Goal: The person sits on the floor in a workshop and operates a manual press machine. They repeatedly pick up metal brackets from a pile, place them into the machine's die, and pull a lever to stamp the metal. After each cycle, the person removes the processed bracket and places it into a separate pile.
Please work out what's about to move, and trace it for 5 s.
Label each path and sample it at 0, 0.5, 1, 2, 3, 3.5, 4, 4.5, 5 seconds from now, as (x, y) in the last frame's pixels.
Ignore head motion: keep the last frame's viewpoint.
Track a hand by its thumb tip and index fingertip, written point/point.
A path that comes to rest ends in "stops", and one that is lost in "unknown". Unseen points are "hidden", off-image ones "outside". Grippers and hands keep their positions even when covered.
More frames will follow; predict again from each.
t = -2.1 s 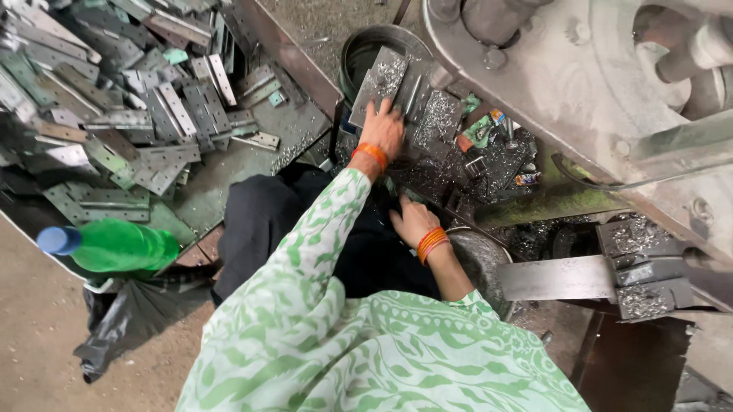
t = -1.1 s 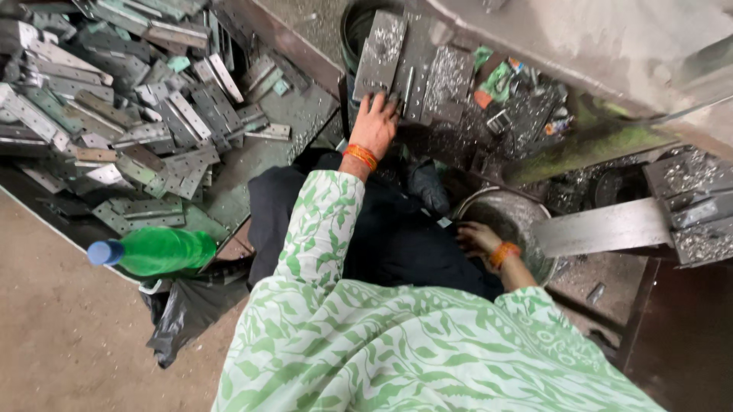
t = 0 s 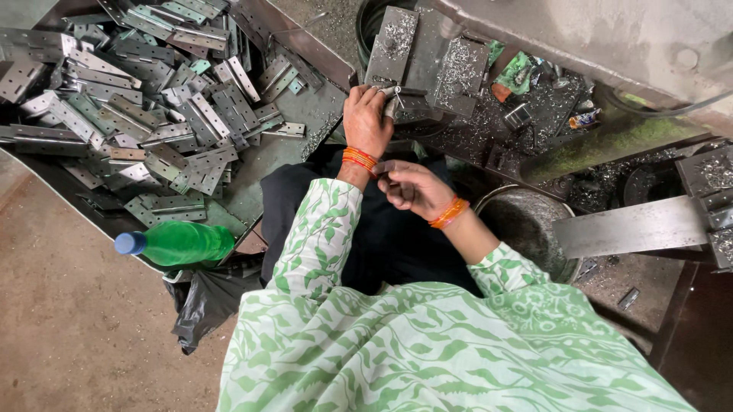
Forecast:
cloth-wrapped lever handle: (438, 172) (438, 172) (438, 172) (438, 172) (434, 181) (418, 204) (419, 211) (419, 204) (415, 209)
perforated metal hinge bracket: (412, 103) (414, 108) (417, 126) (434, 104) (418, 69) (418, 62) (426, 59) (422, 51) (422, 54)
left hand: (388, 109)/(386, 93) (385, 115)/(386, 97) (384, 137)/(389, 119) (396, 112)/(392, 89) (408, 105)/(404, 97) (408, 102)/(405, 93) (408, 96)/(406, 87) (410, 90)/(409, 81) (409, 94)/(406, 88)
right hand: (396, 171)/(378, 171) (515, 157)/(507, 140) (560, 188)/(574, 152) (457, 115)/(461, 98) (427, 198)/(451, 190) (416, 219)/(436, 213) (415, 230)/(435, 219) (415, 221)/(436, 215) (414, 223)/(433, 218)

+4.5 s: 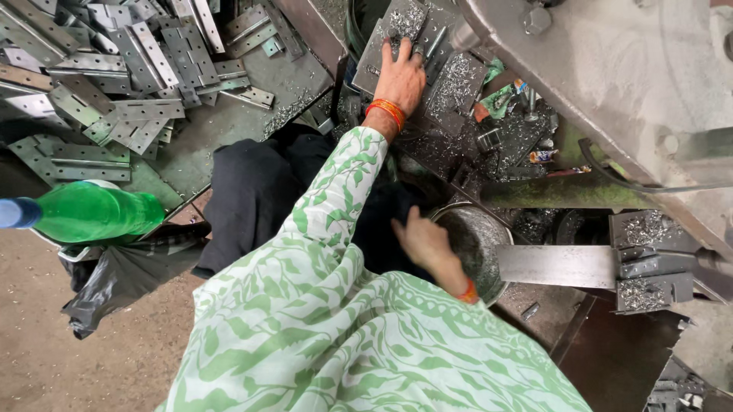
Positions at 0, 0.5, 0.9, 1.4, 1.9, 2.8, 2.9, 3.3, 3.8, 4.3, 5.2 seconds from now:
cloth-wrapped lever handle: (401, 204) (395, 208) (393, 212) (402, 196) (406, 187) (403, 184) (403, 185) (403, 185) (406, 183) (426, 176) (425, 183)
perforated metal hinge bracket: (434, 46) (434, 50) (442, 39) (442, 33) stops
perforated metal hinge bracket: (251, 96) (251, 96) (251, 96) (251, 96) (250, 87) (261, 101) (260, 100) (265, 101) (300, 58) (427, 94) (428, 73)
left hand: (413, 84)/(413, 74) (411, 89)/(409, 81) (420, 81)/(418, 73) (302, 63)/(310, 47) (255, 105)/(260, 97) (266, 121)/(281, 108) (266, 122)/(280, 106) (271, 114)/(282, 104) (300, 86)/(311, 72) (423, 138)/(428, 133) (413, 117)/(420, 94)
right hand: (394, 221)/(414, 217) (392, 222)/(411, 220) (387, 223)/(406, 219) (398, 210)/(419, 205) (410, 199)/(429, 195) (407, 196)/(426, 191) (407, 197)/(425, 195) (409, 196)/(428, 187) (410, 194)/(428, 191) (415, 190)/(435, 190) (415, 191)/(434, 191)

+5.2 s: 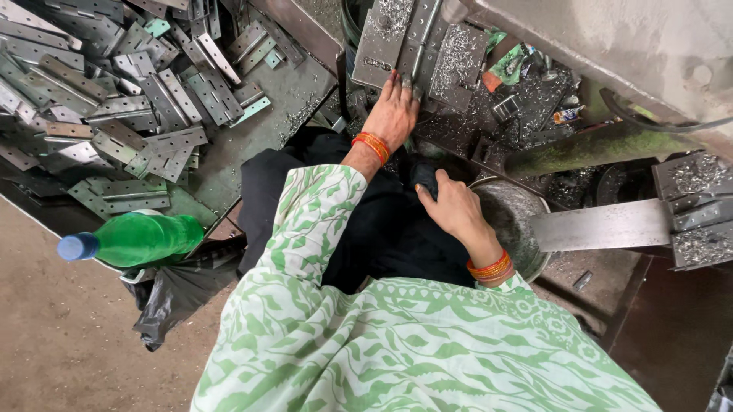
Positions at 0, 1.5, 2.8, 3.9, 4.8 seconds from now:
cloth-wrapped lever handle: (426, 177) (398, 196) (400, 200) (415, 179) (420, 196)
perforated metal hinge bracket: (418, 64) (411, 42) (422, 28) (401, 80) (413, 87)
left hand: (409, 111)/(412, 87) (399, 82)/(398, 70) (409, 74)/(408, 62) (386, 122)/(385, 109) (376, 102)/(380, 71)
right hand: (418, 187)/(439, 184) (397, 213)/(416, 203) (398, 210)/(421, 200) (405, 187)/(426, 188) (434, 116)/(434, 96)

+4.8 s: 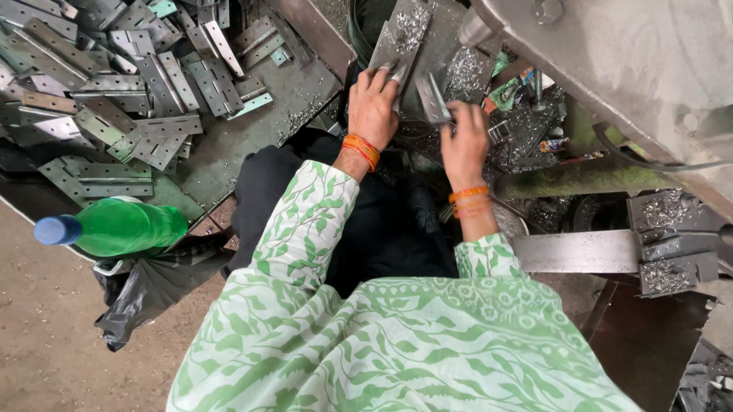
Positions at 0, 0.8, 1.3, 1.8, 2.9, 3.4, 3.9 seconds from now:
cloth-wrapped lever handle: (426, 206) (413, 196) (407, 202) (403, 199) (405, 192) (396, 196) (392, 199)
perforated metal hinge bracket: (433, 98) (429, 71) (428, 70) (430, 60) (428, 57) (435, 44) (432, 36)
left hand: (392, 109)/(400, 79) (411, 109)/(410, 98) (411, 108)/(413, 94) (412, 96)/(413, 83) (412, 90)/(411, 78) stops
right hand: (447, 129)/(450, 110) (406, 213)/(426, 200) (400, 211)/(421, 203) (398, 208)/(417, 203) (400, 202)/(418, 199) (393, 205)/(409, 200) (390, 206)/(406, 203)

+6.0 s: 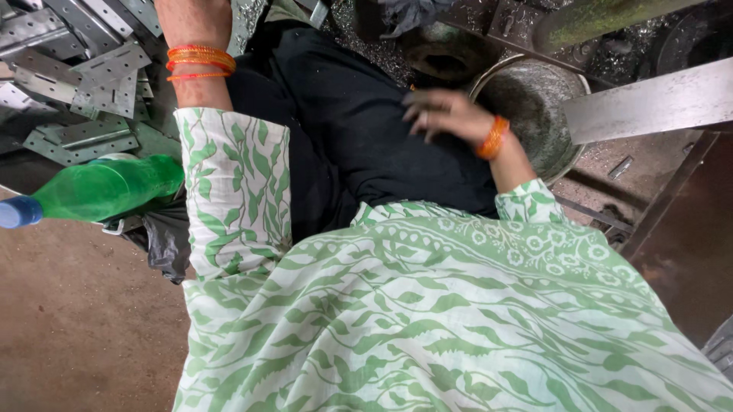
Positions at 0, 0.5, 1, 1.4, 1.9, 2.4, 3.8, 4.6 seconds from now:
cloth-wrapped lever handle: (412, 11) (412, 11) (412, 11) (412, 11) (412, 11) (412, 11) (412, 11) (442, 28)
perforated metal hinge bracket: (110, 64) (110, 64) (110, 64) (110, 64) (104, 96) (101, 83) outside outside
right hand: (427, 112)/(425, 88) (443, 107)/(448, 92) (358, 148)/(342, 137) (333, 173)/(315, 166) (329, 175)/(308, 171) (380, 162)/(362, 158) (420, 46)/outside (447, 75)/(459, 6)

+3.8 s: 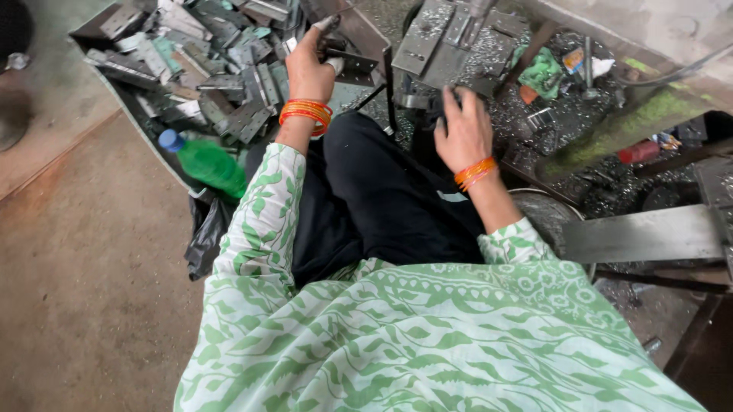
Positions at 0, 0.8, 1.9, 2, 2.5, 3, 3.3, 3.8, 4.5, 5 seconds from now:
cloth-wrapped lever handle: (449, 109) (461, 133) (452, 175) (451, 175) (442, 190) (439, 188) (451, 178) (440, 193) (442, 195) (454, 169)
perforated metal hinge bracket: (347, 66) (459, 67) (471, 47) (468, 50) (476, 40) (469, 46) (473, 47) (470, 39) (477, 33) (461, 67)
left hand: (339, 62)/(330, 23) (451, 100)/(455, 75) (453, 79)/(453, 71) (451, 80)/(453, 73) (453, 74)/(457, 65) (453, 73)/(454, 69) (454, 76)/(454, 72) (451, 78)/(456, 66) (457, 70)/(463, 55) (442, 97)/(443, 92)
right hand: (440, 124)/(448, 88) (453, 144)/(465, 107) (444, 181)/(463, 151) (446, 177)/(463, 150) (440, 193)/(460, 167) (438, 197)/(455, 172) (442, 179)/(462, 158) (441, 208)/(457, 180) (439, 206)/(455, 180) (443, 165)/(460, 149)

